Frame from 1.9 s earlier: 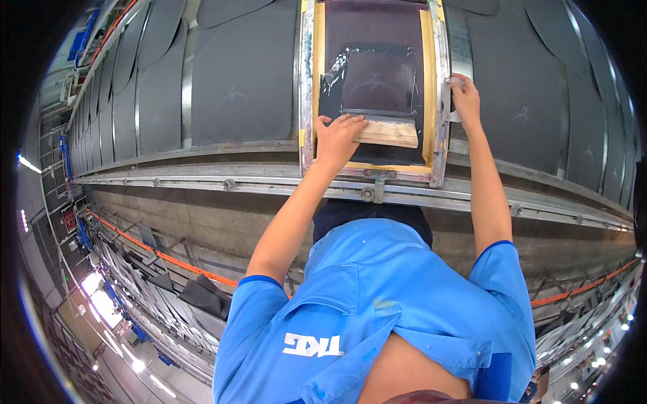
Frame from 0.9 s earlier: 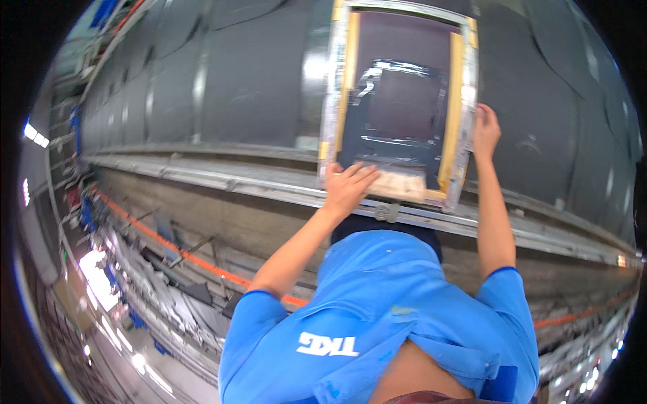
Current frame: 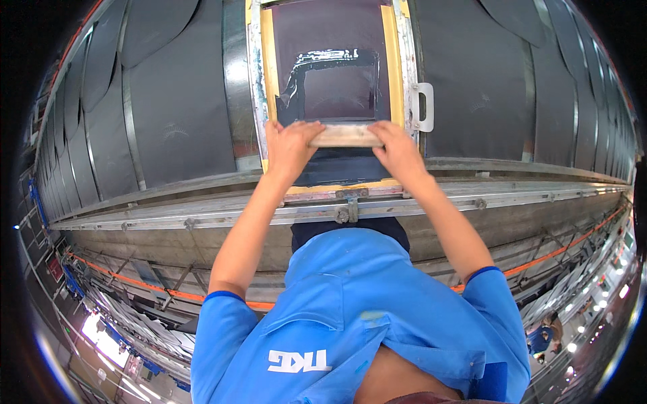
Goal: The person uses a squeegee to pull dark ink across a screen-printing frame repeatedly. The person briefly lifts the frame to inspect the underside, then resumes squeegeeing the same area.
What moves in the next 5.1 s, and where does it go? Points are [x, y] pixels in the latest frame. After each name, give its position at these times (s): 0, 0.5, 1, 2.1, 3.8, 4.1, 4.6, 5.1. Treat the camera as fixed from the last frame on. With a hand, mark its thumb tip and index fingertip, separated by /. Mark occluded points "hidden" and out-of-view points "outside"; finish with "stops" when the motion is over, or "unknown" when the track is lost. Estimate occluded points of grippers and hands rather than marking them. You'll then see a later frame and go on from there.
metal screen-printing frame: [334, 93] [334, 93] [335, 85] [203, 117] [201, 113] [167, 126] [120, 154] [116, 155]
wooden squeegee: [345, 135] [344, 120] [345, 143] [208, 181] [207, 162] [184, 174] [135, 184] [131, 179]
left hand: [311, 140]/[321, 124] [311, 127]/[320, 112] [312, 157]/[323, 138] [191, 192]/[191, 177] [190, 171]/[190, 157] [173, 186]/[169, 172] [128, 196]/[125, 185] [123, 188]/[120, 177]
right hand: [377, 145]/[372, 125] [374, 133]/[370, 112] [423, 75]/[425, 69] [260, 92]/[272, 84] [263, 85]/[272, 76] [219, 86]/[226, 80] [142, 128]/[147, 123] [135, 142]/[140, 125]

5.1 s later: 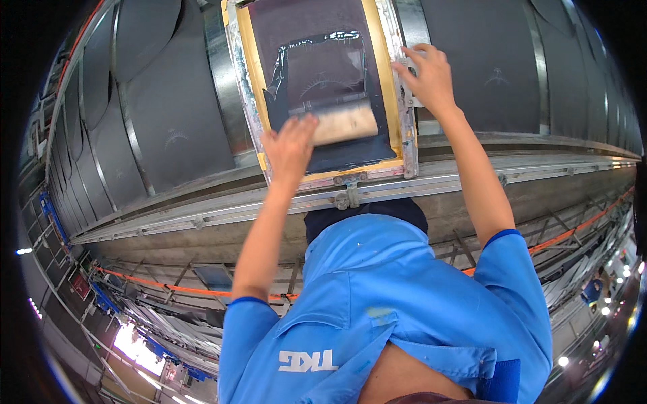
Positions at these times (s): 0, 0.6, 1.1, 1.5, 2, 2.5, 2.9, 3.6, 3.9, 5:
metal screen-printing frame: [321, 81] [321, 81] [321, 81] [321, 81] [260, 90] [208, 110] [325, 65] [328, 75] [325, 81] [320, 80]
wooden squeegee: [342, 125] [340, 125] [338, 91] [342, 130] [282, 149] [238, 160] [357, 138] [346, 142] [342, 173] [335, 88]
left hand: [304, 141]/[316, 120] [304, 135]/[315, 118] [306, 97]/[313, 82] [311, 143]/[317, 123] [259, 166]/[259, 146] [225, 179]/[218, 160] [327, 154]/[328, 133] [317, 160]/[323, 138] [315, 191]/[322, 169] [297, 99]/[310, 78]
right hand: [395, 67]/[406, 48] [372, 133]/[364, 111] [371, 99]/[365, 80] [412, 67]/[425, 55] [348, 47]/[353, 46] [271, 43]/[282, 39] [430, 19]/[430, 16] [417, 51]/[416, 48] [411, 52]/[410, 50] [373, 97]/[364, 78]

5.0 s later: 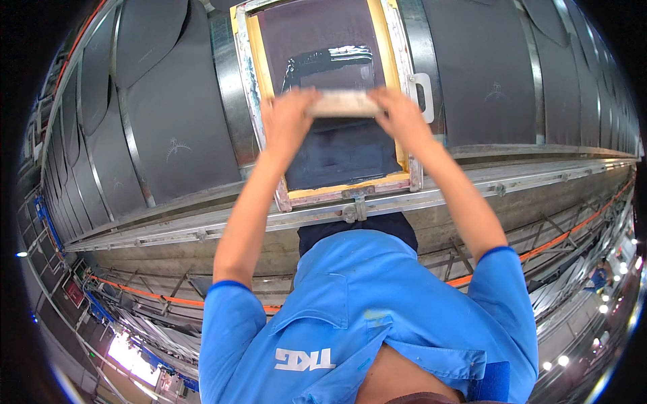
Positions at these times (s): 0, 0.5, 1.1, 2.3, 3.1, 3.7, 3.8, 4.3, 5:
metal screen-printing frame: [328, 97] [328, 97] [326, 90] [181, 144] [181, 144] [181, 144] [194, 134] [143, 161] [134, 171]
wooden squeegee: [343, 104] [344, 136] [341, 156] [201, 147] [186, 111] [210, 172] [212, 171] [168, 194] [153, 220]
left hand: [304, 114]/[318, 94] [309, 144]/[318, 126] [311, 175]/[316, 152] [185, 165]/[183, 149] [171, 126]/[171, 112] [193, 186]/[193, 172] [196, 185]/[194, 171] [162, 210]/[156, 196] [149, 229]/[142, 219]
right hand: [380, 113]/[371, 94] [376, 145]/[369, 123] [418, 58]/[418, 56] [210, 119]/[214, 101] [209, 110]/[202, 96] [245, 121]/[253, 99] [258, 98]/[268, 84] [178, 123]/[183, 118] [154, 147]/[160, 139]

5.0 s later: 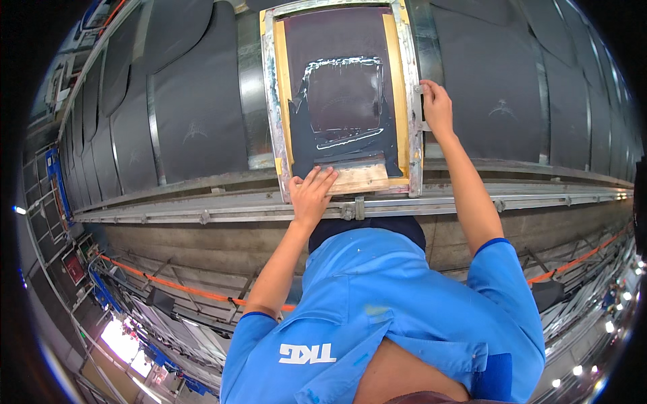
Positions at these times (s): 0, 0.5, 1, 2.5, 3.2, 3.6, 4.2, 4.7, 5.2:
metal screen-printing frame: [342, 99] [342, 96] [342, 96] [341, 95] [212, 122] [215, 116] [218, 108] [216, 106] [211, 118]
wooden squeegee: [355, 178] [349, 90] [349, 70] [343, 162] [176, 170] [179, 177] [166, 172] [165, 170] [161, 183]
left hand: [327, 193]/[335, 172] [322, 98]/[327, 85] [319, 80]/[325, 65] [320, 182]/[322, 165] [180, 190]/[182, 187] [180, 194]/[179, 191] [168, 183]/[161, 189] [165, 180]/[157, 187] [161, 196]/[160, 197]
right hand: [423, 84]/[424, 81] [376, 97]/[373, 81] [381, 74]/[375, 61] [420, 78]/[419, 73] [264, 99]/[267, 93] [253, 107]/[255, 100] [239, 116]/[241, 105] [235, 120]/[237, 108] [238, 117]/[239, 111]

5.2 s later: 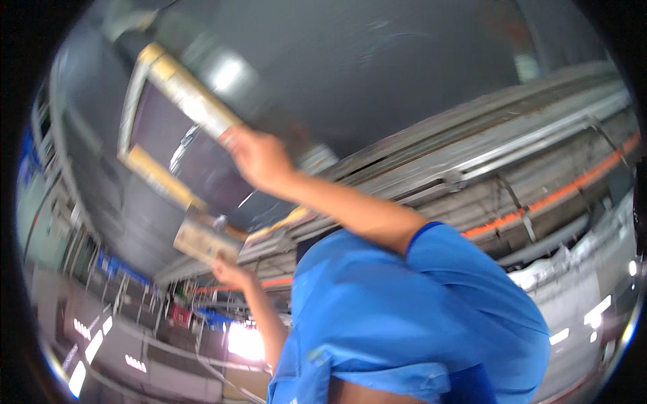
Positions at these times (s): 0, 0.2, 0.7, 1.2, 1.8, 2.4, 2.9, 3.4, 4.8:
metal screen-printing frame: [207, 157] [210, 160] [213, 155] [210, 153] [210, 153] [210, 153] [217, 146] [210, 152] [212, 153]
wooden squeegee: [208, 240] [200, 224] [202, 222] [201, 233] [181, 235] [209, 220] [206, 170] [267, 198] [209, 146]
left hand: [216, 254]/[216, 251] [210, 240]/[211, 238] [212, 231]/[213, 234] [208, 247]/[209, 247] [186, 250]/[190, 252] [221, 232]/[222, 234] [231, 179]/[215, 184] [262, 216]/[252, 205] [209, 165]/[200, 157]
right hand: [234, 147]/[230, 137] [240, 120]/[233, 110] [229, 128]/[223, 120] [295, 24]/outside [427, 58]/[421, 15] [285, 99]/[270, 85] [252, 91]/[247, 77] [253, 86]/[253, 76] [243, 138]/[224, 132]

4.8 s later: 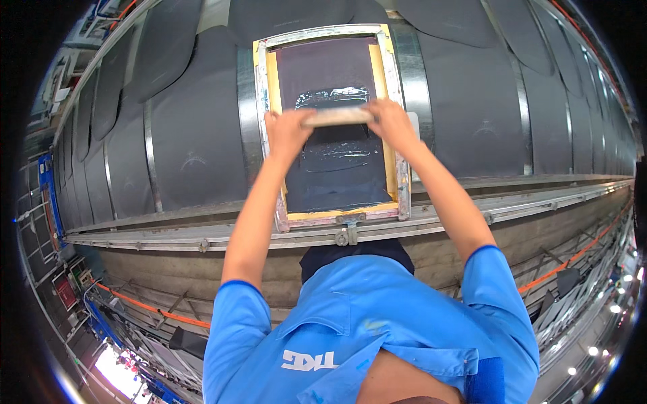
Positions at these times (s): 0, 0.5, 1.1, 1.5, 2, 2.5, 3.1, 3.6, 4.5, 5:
metal screen-printing frame: [332, 125] [332, 125] [320, 122] [213, 147] [211, 152] [203, 152] [203, 152] [203, 152] [145, 170] [144, 174]
wooden squeegee: [337, 118] [345, 181] [331, 189] [223, 199] [219, 224] [206, 143] [206, 129] [214, 197] [148, 210] [149, 220]
left hand: [310, 135]/[314, 120] [321, 187]/[323, 175] [304, 201]/[307, 183] [209, 214]/[208, 198] [203, 228]/[206, 214] [190, 153]/[193, 143] [190, 141]/[192, 131] [197, 201]/[199, 191] [143, 221]/[140, 209] [141, 224]/[140, 214]
right hand: [373, 133]/[366, 118] [373, 190]/[370, 170] [399, 99]/[399, 96] [268, 122]/[272, 119] [261, 131]/[266, 126] [223, 151]/[219, 136] [225, 134]/[219, 123] [239, 178]/[245, 157] [165, 158]/[170, 154] [158, 166]/[164, 159]

